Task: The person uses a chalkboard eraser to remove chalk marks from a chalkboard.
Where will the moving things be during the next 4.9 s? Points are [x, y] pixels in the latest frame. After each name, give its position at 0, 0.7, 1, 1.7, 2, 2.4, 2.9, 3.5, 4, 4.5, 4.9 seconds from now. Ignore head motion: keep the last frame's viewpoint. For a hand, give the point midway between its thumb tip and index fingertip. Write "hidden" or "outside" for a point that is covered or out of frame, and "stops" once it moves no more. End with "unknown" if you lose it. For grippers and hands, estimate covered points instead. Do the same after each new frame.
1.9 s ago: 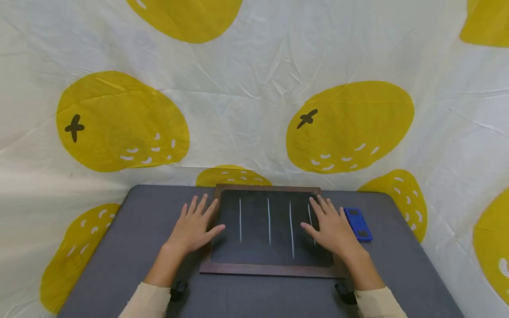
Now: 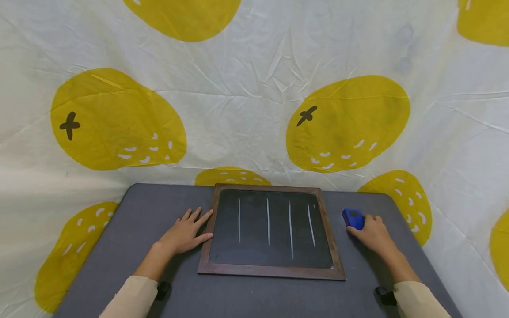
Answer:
blue chalkboard eraser: [355, 222] [352, 220] [345, 218] [318, 227] [314, 240] [310, 252] [308, 255] [308, 240] [303, 217] [299, 196] [299, 195]
right hand: [365, 223] [361, 222] [352, 220] [325, 228] [319, 241] [315, 253] [313, 255] [314, 241] [309, 217] [306, 196] [306, 194]

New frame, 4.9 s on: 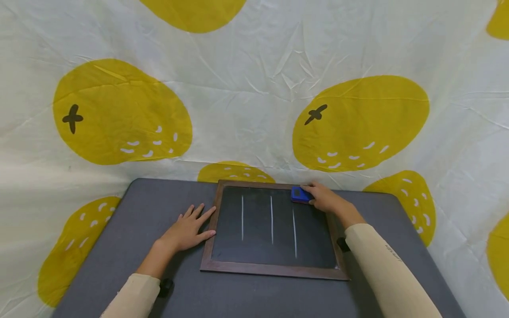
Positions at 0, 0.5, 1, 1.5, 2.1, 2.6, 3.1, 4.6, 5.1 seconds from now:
blue chalkboard eraser: [304, 195] [304, 203] [309, 233] [313, 260] [312, 245] [307, 215] [304, 196] [308, 228] [313, 258]
right hand: [311, 194] [312, 203] [315, 233] [319, 260] [318, 245] [313, 214] [310, 196] [315, 228] [319, 258]

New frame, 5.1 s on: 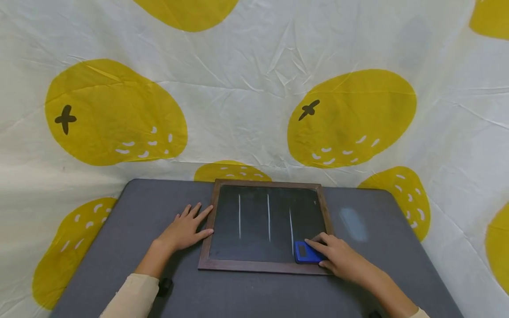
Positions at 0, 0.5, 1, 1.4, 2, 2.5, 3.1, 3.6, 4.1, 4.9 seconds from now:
blue chalkboard eraser: [310, 253] [307, 255] [293, 254] [291, 254] [287, 217] [287, 194] [287, 194] [290, 211] [294, 250] [296, 255]
right hand: [316, 252] [312, 255] [298, 254] [296, 252] [293, 218] [293, 195] [294, 194] [295, 211] [300, 251] [300, 254]

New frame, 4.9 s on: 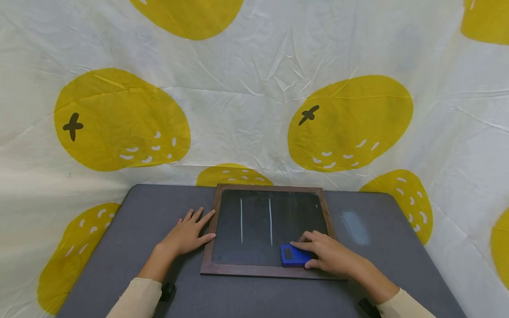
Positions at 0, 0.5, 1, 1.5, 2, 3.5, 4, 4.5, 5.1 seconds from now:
blue chalkboard eraser: [297, 256] [294, 233] [288, 204] [288, 196] [294, 197] [292, 252] [279, 254] [265, 252] [265, 225]
right hand: [302, 256] [299, 233] [294, 204] [296, 196] [302, 197] [297, 254] [284, 254] [269, 253] [270, 225]

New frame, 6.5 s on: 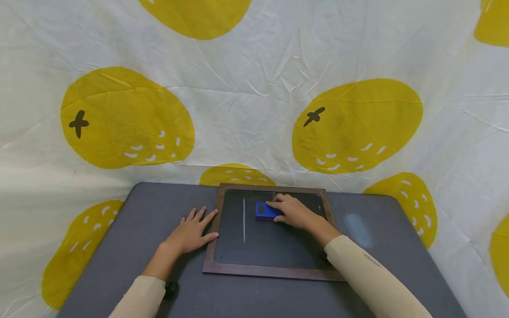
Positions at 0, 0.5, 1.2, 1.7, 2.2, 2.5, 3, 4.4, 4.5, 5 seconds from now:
blue chalkboard eraser: [269, 211] [270, 247] [270, 253] [269, 224] [268, 199] [267, 195] [268, 194] [265, 223] [264, 227] [261, 246]
right hand: [274, 213] [276, 249] [275, 255] [275, 225] [274, 199] [274, 195] [273, 194] [270, 224] [269, 229] [266, 247]

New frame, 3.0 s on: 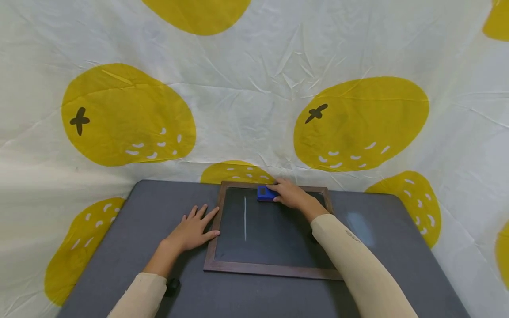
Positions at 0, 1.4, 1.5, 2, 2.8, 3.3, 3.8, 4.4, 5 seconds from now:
blue chalkboard eraser: [269, 193] [265, 224] [264, 228] [261, 247] [240, 250] [234, 236] [238, 208] [243, 191] [244, 207]
right hand: [274, 194] [270, 225] [269, 230] [266, 248] [245, 252] [238, 237] [242, 208] [248, 191] [248, 208]

